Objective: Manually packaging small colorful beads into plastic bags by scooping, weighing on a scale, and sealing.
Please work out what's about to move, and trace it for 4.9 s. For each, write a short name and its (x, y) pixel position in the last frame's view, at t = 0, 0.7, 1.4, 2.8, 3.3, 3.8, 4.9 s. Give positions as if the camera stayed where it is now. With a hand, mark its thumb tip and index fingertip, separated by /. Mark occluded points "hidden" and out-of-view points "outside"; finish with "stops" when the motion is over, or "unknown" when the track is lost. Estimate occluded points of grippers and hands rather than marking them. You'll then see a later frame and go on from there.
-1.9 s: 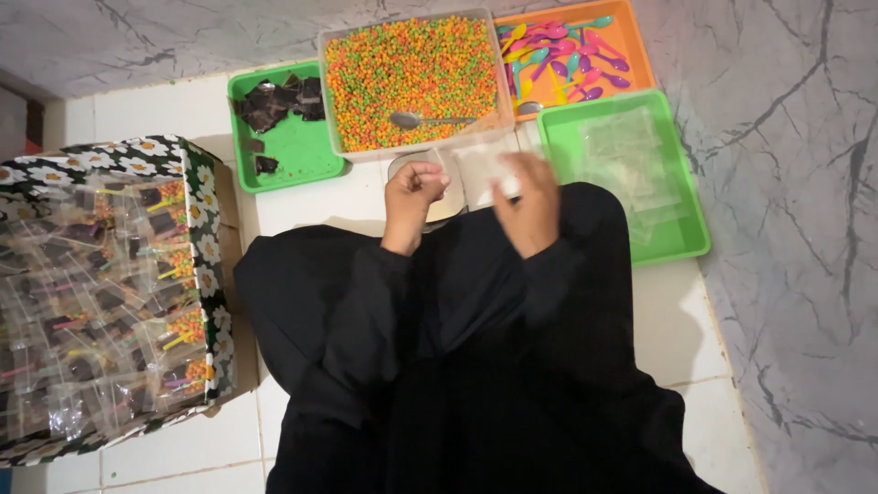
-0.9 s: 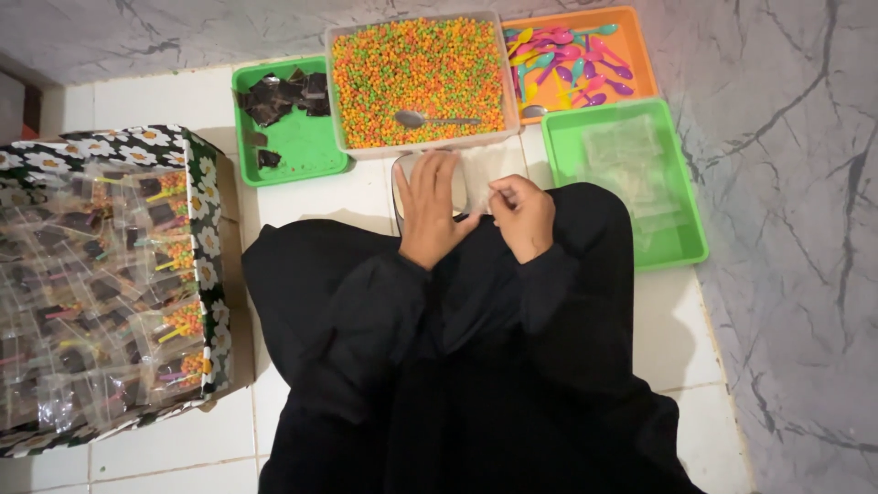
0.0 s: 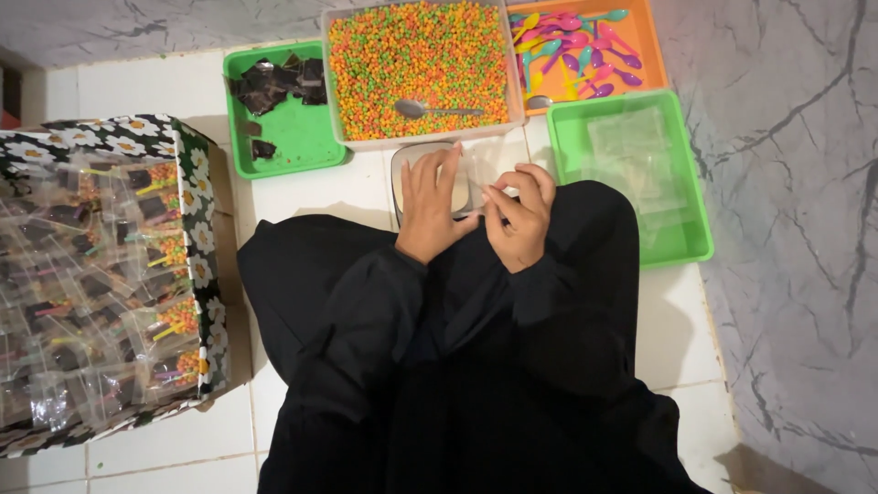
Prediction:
clear plastic bag: (469, 176) (447, 172) (368, 132) (385, 148) (394, 174) (390, 182) (396, 173)
small yellow plastic spoon: hidden hidden hidden (533, 85) (424, 146) (394, 184) (397, 174)
left hand: (477, 212)/(458, 144) (445, 204)/(420, 136) (405, 159)/(348, 110) (415, 168)/(376, 119) (417, 198)/(384, 147) (413, 194)/(373, 143) (419, 202)/(376, 138)
right hand: (482, 191)/(480, 187) (475, 182)/(476, 175) (553, 96)/(556, 88) (530, 94)/(531, 97) (414, 157)/(422, 154) (392, 184)/(389, 166) (413, 172)/(415, 162)

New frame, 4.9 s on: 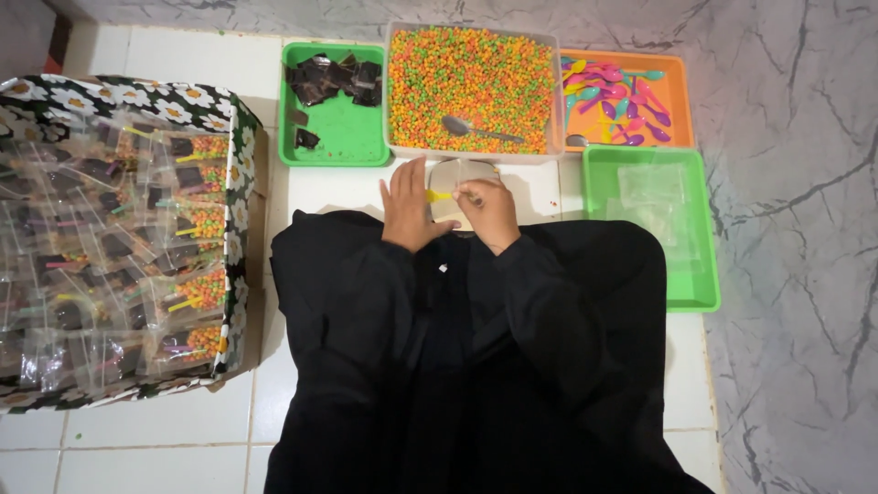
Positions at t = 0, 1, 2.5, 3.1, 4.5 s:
clear plastic bag: (438, 195) (357, 141) (377, 137) (395, 128) (388, 117)
small yellow plastic spoon: (439, 196) (359, 141) (399, 125) hidden hidden
metal scooping spoon: (479, 132) (490, 140) (467, 128) (457, 101) (431, 92)
left hand: (454, 227)/(425, 157) (381, 142)/(343, 112) (414, 146)/(395, 108) (440, 133)/(413, 86) (435, 121)/(393, 75)
right hand: (455, 197)/(458, 188) (536, 159)/(547, 145) (501, 121)/(505, 131) (490, 91)/(486, 96) (461, 96)/(455, 91)

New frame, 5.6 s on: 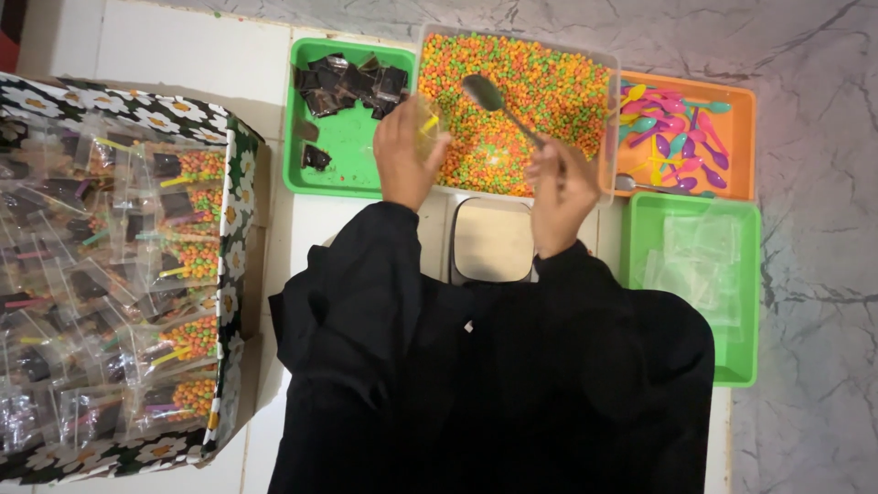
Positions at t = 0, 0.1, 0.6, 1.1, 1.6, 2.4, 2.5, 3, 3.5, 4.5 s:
clear plastic bag: (420, 130) (408, 127) (415, 133) (416, 130) (409, 134) (415, 139) (408, 130) (397, 136) (398, 152) (401, 126)
small yellow plastic spoon: (429, 123) (413, 120) (421, 124) (418, 130) (415, 136) (411, 136) (411, 136) (397, 142) (399, 140) (402, 136)
metal scooping spoon: (509, 115) (518, 123) (475, 161) (481, 162) (486, 147) (495, 118) (511, 119) (485, 161) (506, 137) (502, 167)
left hand: (452, 141)/(415, 97) (434, 134)/(398, 92) (442, 146)/(421, 110) (449, 143)/(425, 114) (441, 138)/(391, 82) (448, 150)/(413, 86) (438, 138)/(393, 80) (424, 143)/(391, 97) (441, 164)/(421, 104) (431, 136)/(379, 90)
right hand: (548, 149)/(539, 138) (547, 145)/(541, 135) (507, 168)/(503, 169) (513, 167)/(507, 171) (533, 164)/(525, 163) (544, 137)/(535, 130) (553, 143)/(548, 129) (511, 174)/(507, 168) (561, 146)/(553, 149) (529, 182)/(525, 175)

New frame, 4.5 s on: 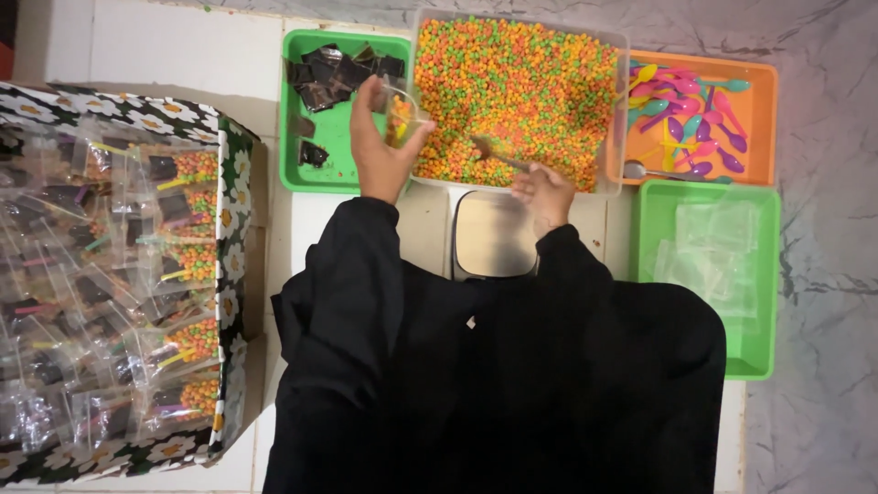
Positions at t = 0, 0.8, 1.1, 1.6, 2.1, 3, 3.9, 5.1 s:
clear plastic bag: (398, 118) (413, 139) (421, 121) (429, 182) (472, 226) (488, 213) (488, 213) (471, 199)
small yellow plastic spoon: (399, 129) hidden hidden hidden (477, 212) (500, 215) (500, 215) (472, 202)
metal scooping spoon: (505, 156) (487, 131) (521, 134) (507, 142) stops
left hand: (429, 128)/(373, 81) (444, 155)/(418, 92) (443, 141)/(401, 84) (461, 195)/(394, 147) (475, 235)/(463, 204) (467, 292)/(454, 280) (458, 283)/(461, 273) (347, 209)/(326, 188)
right hand: (535, 170)/(531, 163) (537, 141)/(526, 133) (572, 153)/(564, 148) (536, 205)/(554, 187) (468, 243)/(473, 236) (531, 192)/(532, 197) (526, 211)/(537, 202) (500, 201)/(502, 196)

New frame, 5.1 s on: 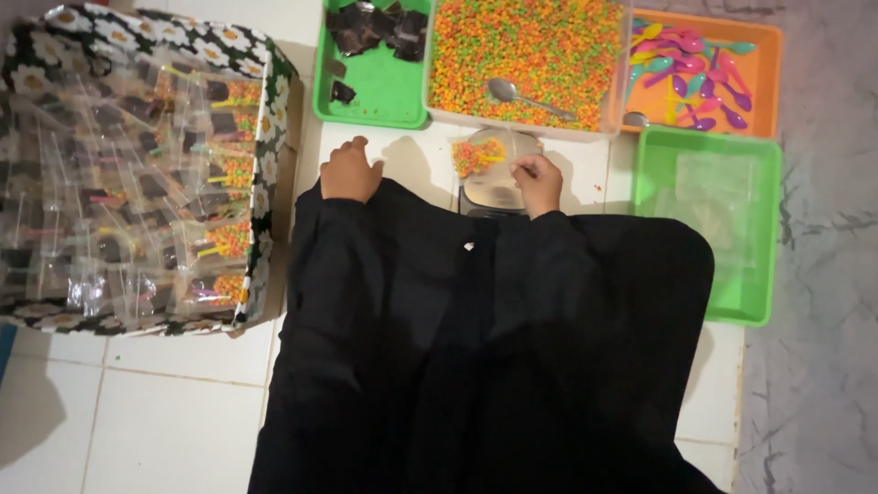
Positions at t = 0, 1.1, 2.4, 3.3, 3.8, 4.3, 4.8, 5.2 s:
clear plastic bag: (487, 156) (335, 109) (341, 112) (370, 124) (445, 217) (482, 255) (499, 280) (500, 282)
small yellow plastic spoon: (488, 161) (341, 113) hidden hidden hidden (482, 263) (491, 281) hidden
dark brown sachet: hidden (403, 61) (400, 64) (473, 151) (511, 198) (515, 231) (516, 267) (503, 269)
left hand: (378, 163)/(362, 144) (378, 144)/(324, 115) (385, 150)/(330, 115) (415, 158)/(367, 101) (485, 234)/(437, 166) (514, 264)/(475, 192) (511, 280)/(491, 208) (514, 285)/(496, 219)
right hand: (515, 168)/(517, 164) (406, 97)/(411, 79) (415, 83)/(413, 73) (483, 160)/(482, 147) (520, 192)/(526, 186) (514, 228)/(523, 222) (529, 250)/(529, 250) (505, 254)/(504, 247)

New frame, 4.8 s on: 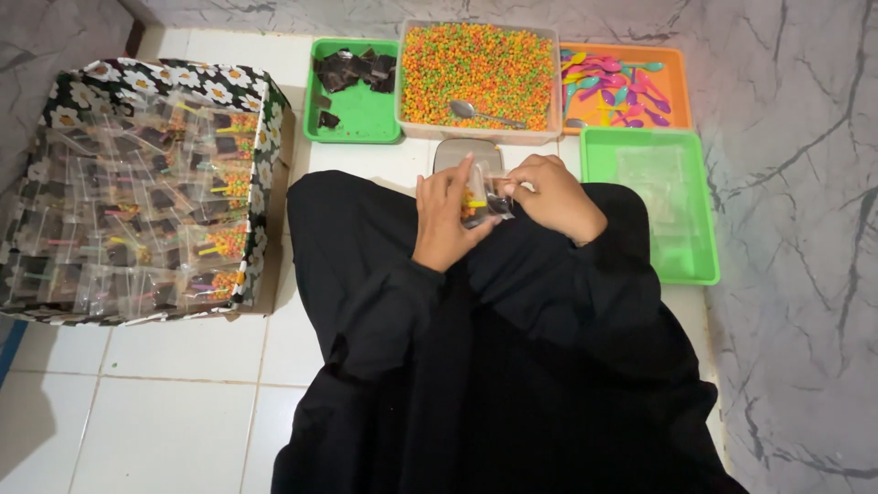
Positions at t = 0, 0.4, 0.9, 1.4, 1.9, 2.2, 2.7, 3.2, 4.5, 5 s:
clear plastic bag: (481, 196) (483, 202) (476, 199) (474, 214) (472, 214) (472, 204) (473, 185) (361, 148) (236, 150) (218, 133)
dark brown sachet: (498, 200) (487, 208) (479, 204) (474, 203) (475, 200) (476, 191) (478, 177) (360, 134) (223, 163) hidden
left hand: (498, 225)/(471, 156) (501, 229)/(476, 163) (505, 223)/(469, 162) (480, 195)/(480, 182) (472, 184)/(473, 179) (473, 174)/(472, 168) (471, 160)/(471, 159) (341, 125)/(339, 123) (277, 189)/(276, 179) (332, 155)/(311, 132)
right hand: (508, 189)/(508, 191) (489, 200)/(488, 195) (489, 193)/(491, 194) (491, 198)/(487, 191) (492, 183)/(500, 168) (491, 173)/(498, 156) (485, 157)/(489, 142) (529, 164)/(533, 158) (517, 196)/(527, 192) (511, 205)/(514, 195)

